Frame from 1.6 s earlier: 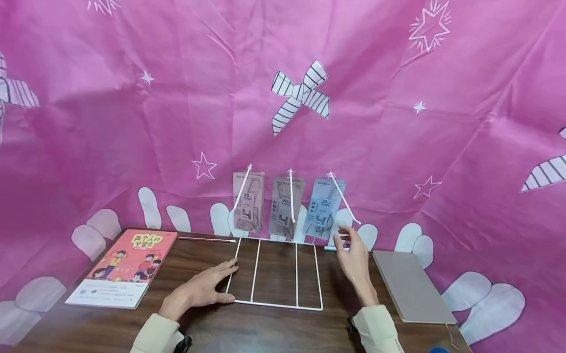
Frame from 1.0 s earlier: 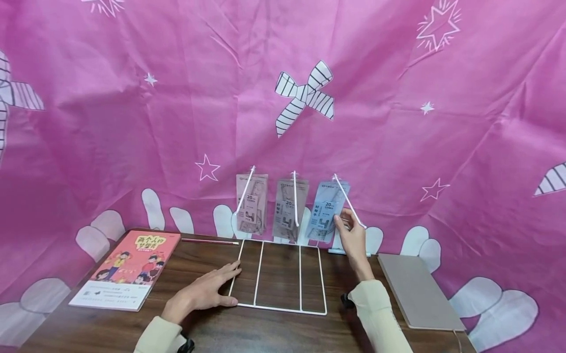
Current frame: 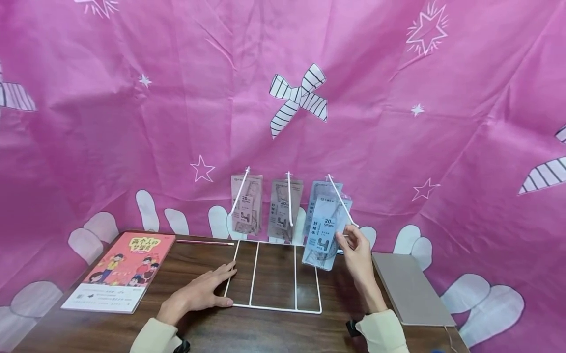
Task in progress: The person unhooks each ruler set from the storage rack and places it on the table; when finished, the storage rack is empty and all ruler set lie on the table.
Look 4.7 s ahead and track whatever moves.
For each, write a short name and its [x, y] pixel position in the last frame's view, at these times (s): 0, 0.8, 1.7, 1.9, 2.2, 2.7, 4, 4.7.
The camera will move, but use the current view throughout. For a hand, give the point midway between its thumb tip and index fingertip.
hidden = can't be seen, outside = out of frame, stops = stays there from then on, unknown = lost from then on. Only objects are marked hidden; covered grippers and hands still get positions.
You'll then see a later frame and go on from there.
blue ruler set packet: [326, 232] [335, 251] [348, 268] [350, 270] [354, 273] [371, 276] [375, 296] [375, 301]
blue ruler set packet: [319, 194] [319, 194] [319, 194] [319, 194] [319, 194] [319, 194] [319, 194] [324, 208]
right hand: [345, 234] [354, 251] [365, 268] [367, 269] [372, 270] [389, 274] [379, 267] [334, 215]

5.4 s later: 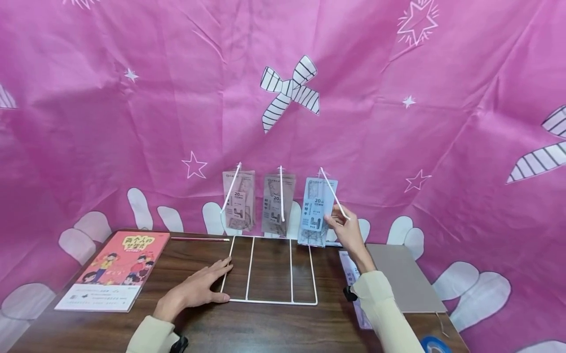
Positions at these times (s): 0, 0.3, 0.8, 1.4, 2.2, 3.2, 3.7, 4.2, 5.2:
blue ruler set packet: [317, 211] [318, 216] [321, 223] [324, 234] [331, 247] [338, 262] [345, 265] [355, 266] [340, 281]
right hand: [332, 215] [334, 219] [339, 227] [341, 238] [348, 253] [356, 269] [364, 271] [372, 271] [357, 280]

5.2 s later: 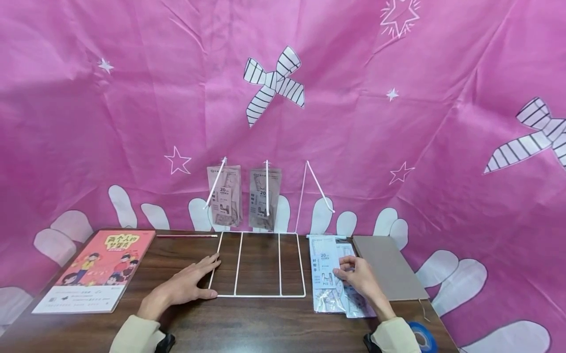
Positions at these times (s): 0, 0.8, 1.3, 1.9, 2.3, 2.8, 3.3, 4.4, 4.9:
blue ruler set packet: [327, 274] [312, 280] stops
gray ruler set packet: [264, 199] [264, 199] [264, 199] [263, 200] [260, 201] [261, 205] [264, 217] [268, 241] [270, 250]
right hand: [344, 272] [339, 257] [301, 223] [279, 205] [275, 202] [276, 204] [278, 212] [282, 237] [283, 245]

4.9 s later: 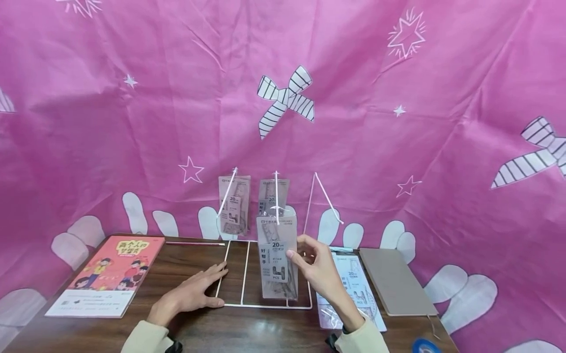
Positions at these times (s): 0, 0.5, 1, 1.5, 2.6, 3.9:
gray ruler set packet: [279, 258] [279, 264] [281, 271] [279, 271] [232, 338] [236, 340]
right hand: [291, 253] [292, 259] [294, 264] [294, 267] [228, 332] [271, 254]

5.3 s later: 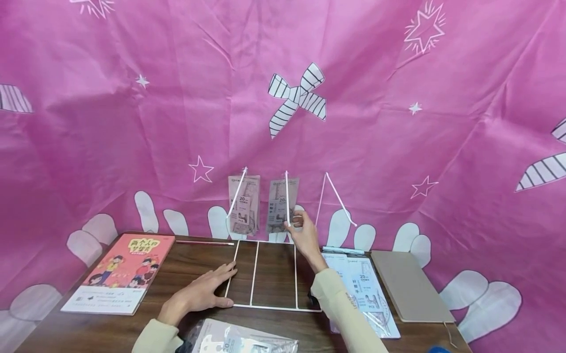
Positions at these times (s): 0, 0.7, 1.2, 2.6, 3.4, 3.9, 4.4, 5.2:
gray ruler set packet: [282, 206] [282, 209] [284, 216] [285, 230] [285, 238] [287, 244] [289, 255] [290, 263]
right hand: [294, 220] [294, 223] [296, 228] [299, 243] [301, 253] [304, 259] [306, 270] [307, 279]

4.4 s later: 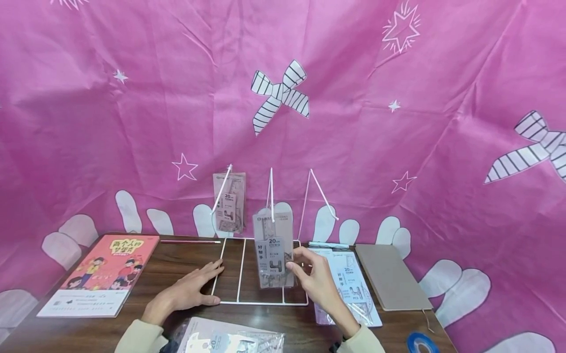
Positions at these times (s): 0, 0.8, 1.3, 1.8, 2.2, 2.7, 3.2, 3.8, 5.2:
gray ruler set packet: [274, 250] [275, 258] [276, 263] [277, 267] [280, 269] [290, 298] [320, 320] [336, 343] [330, 344]
right hand: [291, 265] [293, 273] [295, 279] [297, 282] [300, 287] [316, 309] [344, 324] [353, 345] [311, 297]

